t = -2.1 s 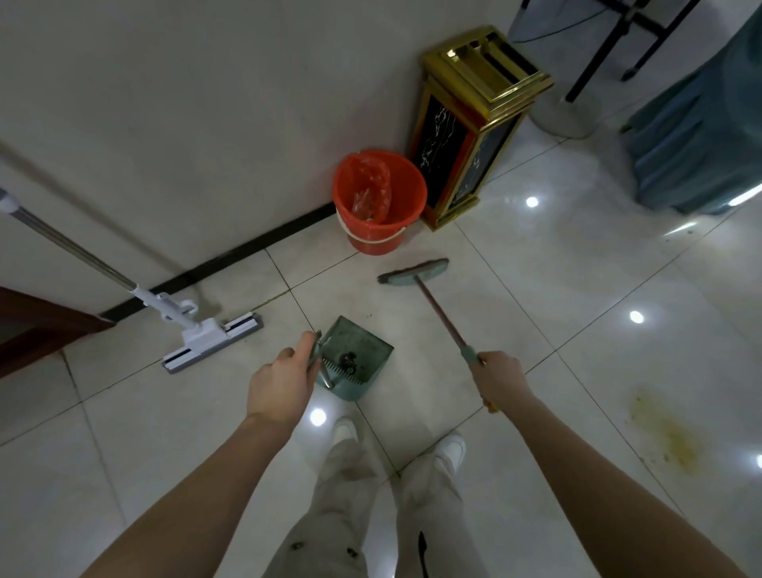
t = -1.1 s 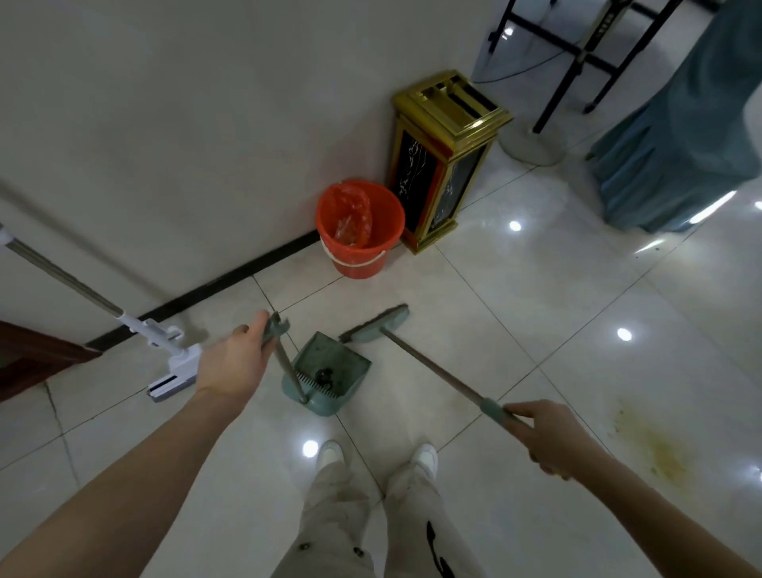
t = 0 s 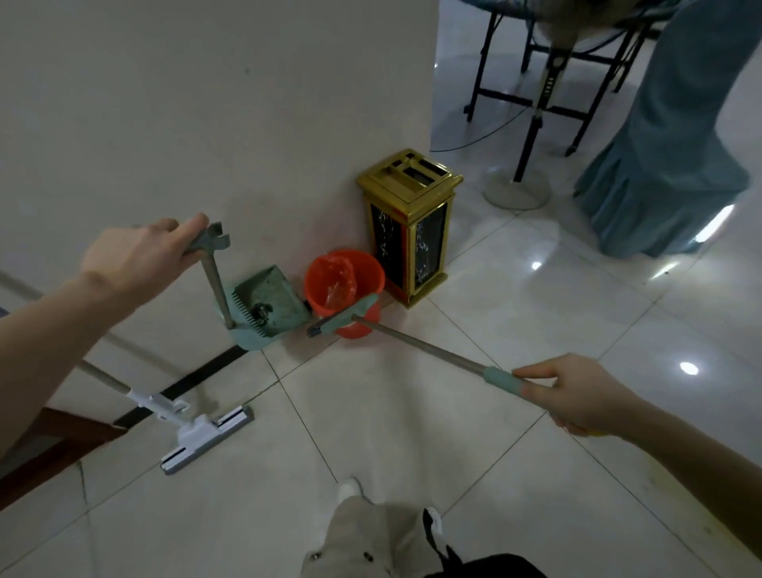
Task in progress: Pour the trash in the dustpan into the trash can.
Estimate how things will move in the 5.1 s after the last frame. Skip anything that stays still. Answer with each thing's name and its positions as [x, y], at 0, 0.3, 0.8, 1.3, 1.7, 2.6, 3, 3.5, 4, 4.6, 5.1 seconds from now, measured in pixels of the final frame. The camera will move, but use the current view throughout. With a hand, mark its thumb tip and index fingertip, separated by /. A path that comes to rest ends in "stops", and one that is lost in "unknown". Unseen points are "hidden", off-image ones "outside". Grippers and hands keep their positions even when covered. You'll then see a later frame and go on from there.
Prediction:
green long-handled dustpan: [264, 309] [295, 303] [294, 254] [316, 259] [315, 261] [317, 269] [316, 269] [307, 270] [314, 271] [271, 316] [314, 399]
green broom with metal handle: [426, 348] [423, 314] [391, 274] [376, 298] [386, 302] [388, 319] [404, 314] [373, 330] [395, 317] [420, 308] [466, 367]
left hand: [198, 250]/[193, 228] [233, 228]/[232, 204] [285, 207]/[309, 186] [311, 222]/[345, 214] [318, 235]/[348, 232] [303, 245]/[335, 245] [291, 245]/[326, 242] [291, 243]/[325, 237] [286, 243]/[318, 240] [224, 257]/[232, 230] [295, 337]/[307, 314]
right hand: [514, 382]/[511, 368] [498, 346]/[495, 334] [452, 318]/[447, 306] [418, 348]/[413, 334] [432, 353]/[427, 333] [436, 370]/[434, 355] [451, 367]/[448, 357] [420, 393]/[413, 368] [449, 374]/[443, 354] [507, 352]/[501, 331] [570, 395]/[558, 378]

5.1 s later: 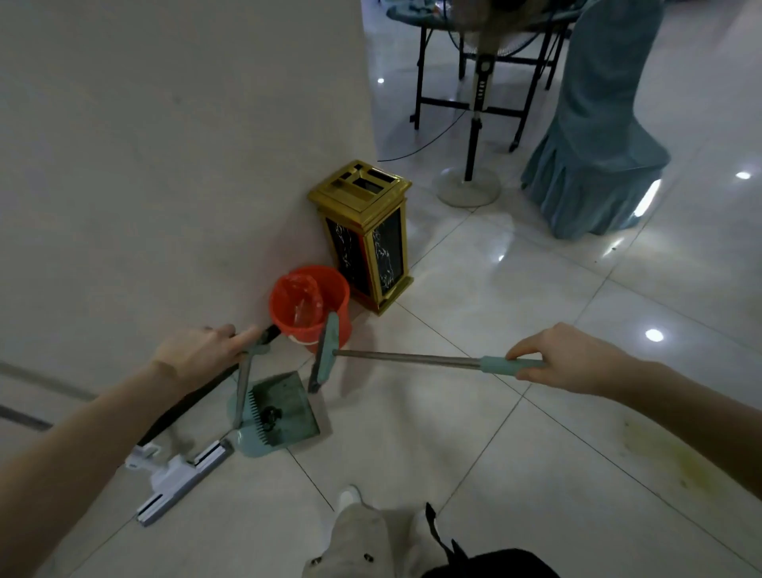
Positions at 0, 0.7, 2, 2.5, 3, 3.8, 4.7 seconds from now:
green long-handled dustpan: [272, 414] [380, 351] [387, 250] [387, 246] [394, 245] [393, 247] [389, 251]
green broom with metal handle: [417, 359] [440, 331] [390, 220] [411, 210] [407, 186] [402, 180] [399, 180]
left hand: [246, 354]/[254, 329] [363, 304]/[373, 285] [383, 219]/[392, 210] [400, 224]/[403, 201] [410, 219]/[400, 183] [411, 216]/[395, 185] [404, 220]/[396, 201]
right hand: [513, 369]/[502, 356] [483, 308]/[488, 305] [374, 135]/[390, 135] [386, 113]/[403, 116] [394, 96]/[408, 100] [380, 84]/[397, 90] [373, 83]/[393, 96]

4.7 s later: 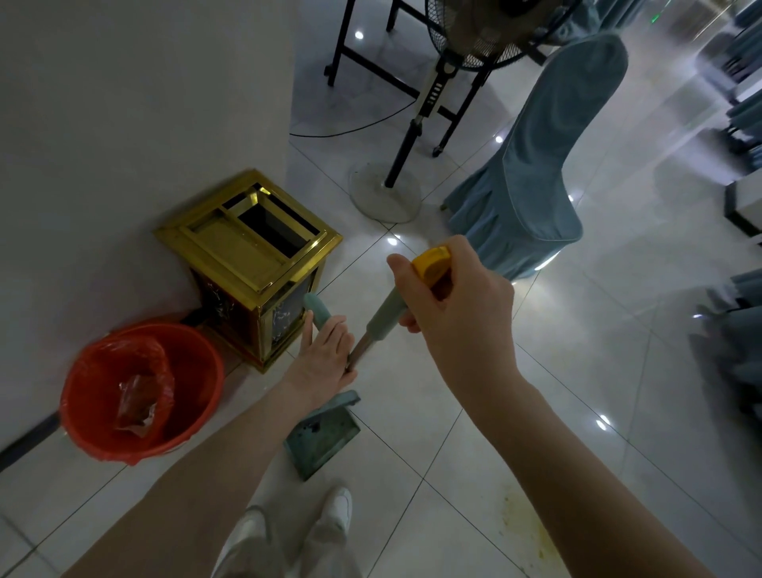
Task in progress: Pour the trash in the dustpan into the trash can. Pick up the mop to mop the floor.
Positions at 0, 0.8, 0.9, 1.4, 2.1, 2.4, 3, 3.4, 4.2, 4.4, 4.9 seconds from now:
green long-handled dustpan: [320, 436] [306, 445] [306, 449] [300, 482] hidden hidden hidden hidden hidden hidden hidden
green broom with metal handle: [364, 343] [358, 351] [360, 351] [350, 364] hidden hidden hidden hidden hidden hidden hidden
left hand: [351, 377]/[342, 343] [357, 373]/[352, 332] [357, 376]/[353, 331] [307, 383]/[308, 323] outside unknown
right hand: [395, 263]/[421, 269] [392, 273]/[420, 275] [391, 273]/[419, 276] [373, 264]/[414, 233] unknown

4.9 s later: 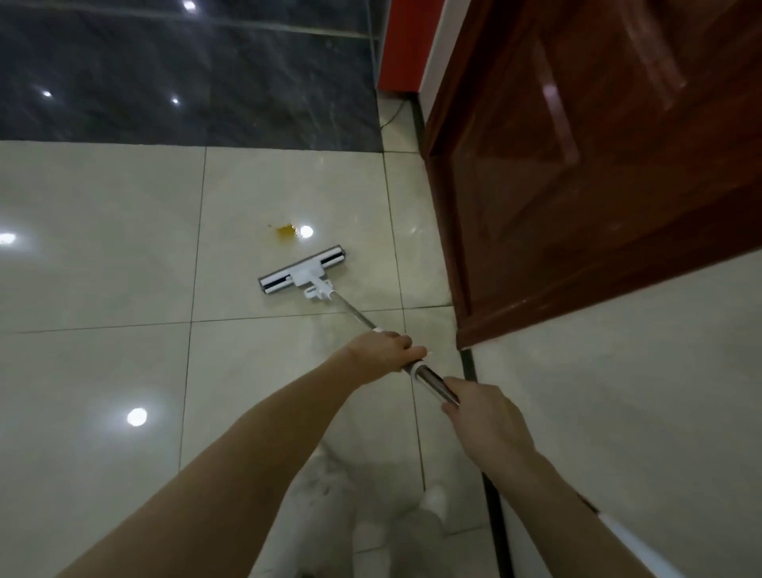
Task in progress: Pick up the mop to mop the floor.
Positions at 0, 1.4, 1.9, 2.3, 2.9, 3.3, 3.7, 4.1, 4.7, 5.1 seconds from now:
white sponge mop with metal pole: [383, 338] [403, 384] [355, 295] [300, 215] [346, 293] [366, 323] [317, 247] [265, 193] [318, 286] [378, 371]
left hand: [404, 361]/[418, 350] [429, 399]/[408, 384] [373, 308]/[360, 298] [317, 226]/[307, 221] [369, 308]/[352, 299] [388, 337]/[374, 330] [337, 258]/[324, 253] [281, 204]/[271, 200] [342, 298]/[321, 288] [408, 385]/[380, 375]
right hand: [446, 397]/[441, 397] [475, 493]/[466, 446] [398, 363]/[397, 334] [329, 261]/[329, 237] [395, 366]/[388, 332] [423, 404]/[412, 367] [354, 304]/[352, 272] [295, 240]/[287, 213] [372, 361]/[359, 315] [469, 476]/[438, 419]

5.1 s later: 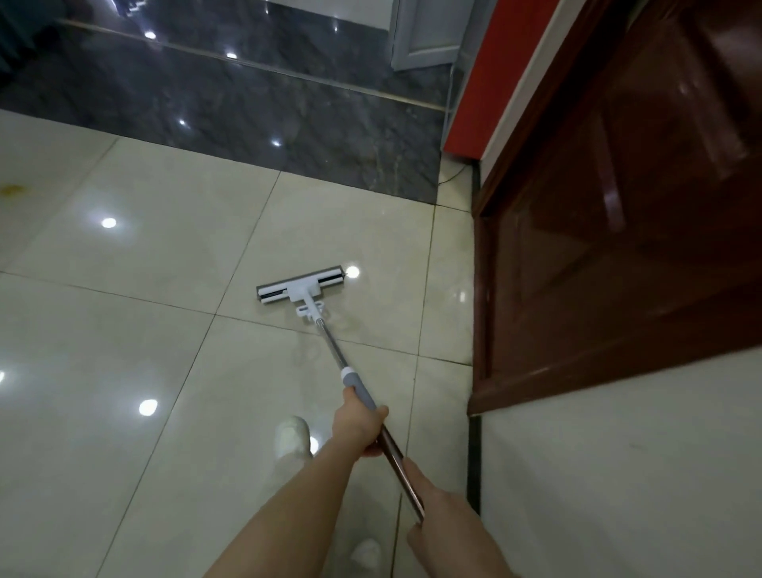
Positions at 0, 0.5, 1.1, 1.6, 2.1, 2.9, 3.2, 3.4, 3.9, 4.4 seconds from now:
white sponge mop with metal pole: [356, 385] [320, 329] [72, 168] outside outside outside outside outside outside outside
left hand: [383, 408]/[359, 392] [354, 344]/[340, 346] [138, 200]/[126, 206] [36, 135]/[30, 147] outside outside outside outside outside outside
right hand: [412, 517]/[397, 443] [385, 438]/[360, 374] [132, 222]/[94, 192] [39, 116]/[3, 104] outside outside outside outside outside outside

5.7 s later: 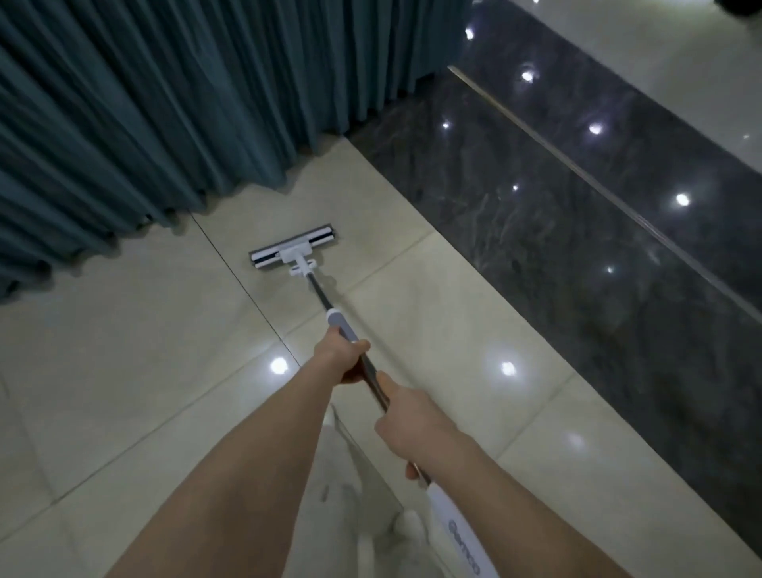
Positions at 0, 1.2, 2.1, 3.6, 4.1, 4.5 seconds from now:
white sponge mop with metal pole: [341, 325] [185, 478] outside outside outside outside
left hand: [369, 344]/[350, 335] [260, 473]/[243, 472] outside outside outside outside
right hand: [387, 412]/[372, 373] outside outside outside outside outside

